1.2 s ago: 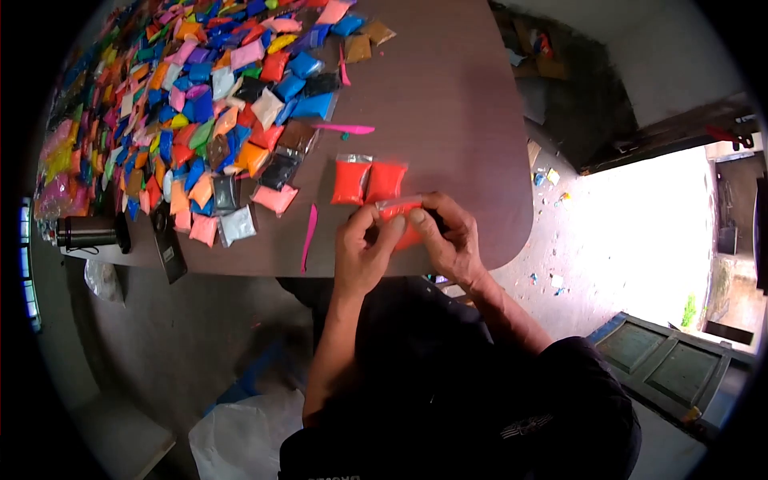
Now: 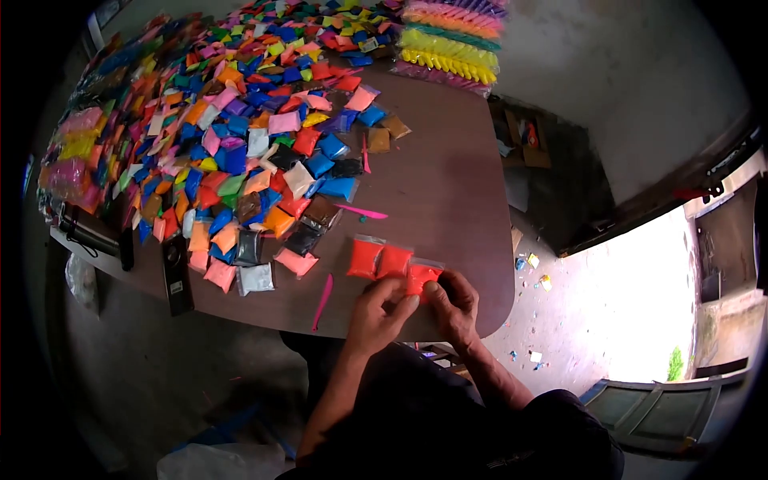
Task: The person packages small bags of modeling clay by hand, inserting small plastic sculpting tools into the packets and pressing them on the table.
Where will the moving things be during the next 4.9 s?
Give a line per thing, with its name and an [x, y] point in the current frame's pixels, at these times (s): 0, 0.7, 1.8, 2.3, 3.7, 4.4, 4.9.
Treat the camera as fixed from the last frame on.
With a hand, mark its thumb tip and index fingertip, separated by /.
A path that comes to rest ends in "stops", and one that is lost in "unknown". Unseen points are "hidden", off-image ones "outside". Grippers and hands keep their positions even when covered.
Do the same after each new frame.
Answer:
red clay packet: [422, 281] [418, 282] [412, 296] [410, 299] [417, 300] [413, 293] [417, 284]
left hand: [416, 298]/[413, 285] [409, 296]/[403, 292] [408, 294]/[401, 297] [404, 291]/[402, 289] [405, 290]/[405, 293] stops
right hand: [430, 286]/[426, 275] [426, 289]/[422, 276] [420, 290]/[416, 286] [420, 291]/[416, 288] [429, 283]/[422, 283] [421, 290]/[415, 285] [423, 289]/[421, 285]

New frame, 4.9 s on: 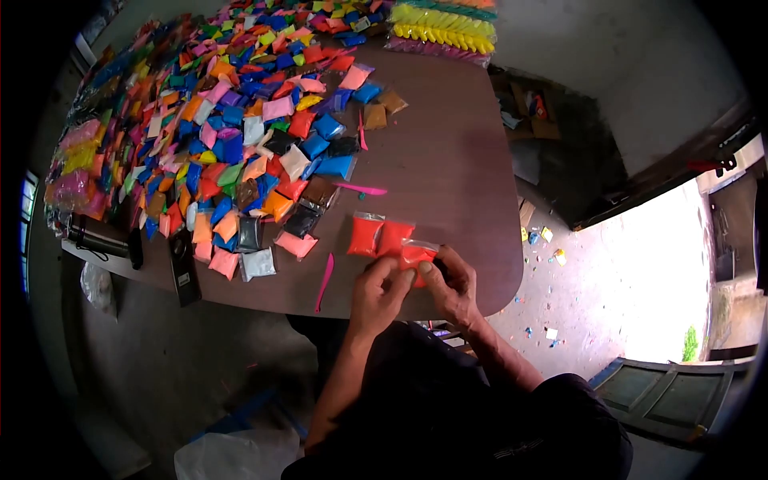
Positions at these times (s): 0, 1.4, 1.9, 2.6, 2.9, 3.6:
red clay packet: [416, 260] [440, 280] [444, 282] [443, 286] [445, 290] [451, 295]
pink plastic sculpting tool: [325, 281] [326, 282] [339, 284] [434, 275] [434, 275] [449, 276]
left hand: [411, 273]/[406, 272] [329, 281]/[316, 273] [330, 289]/[325, 287] [426, 281]/[424, 278] [426, 278]/[424, 276] [441, 278]/[438, 276]
right hand: [423, 266]/[421, 261] [445, 279]/[448, 261] [454, 290]/[457, 273] [452, 309]/[451, 297] [458, 313]/[457, 306] [458, 318]/[458, 308]

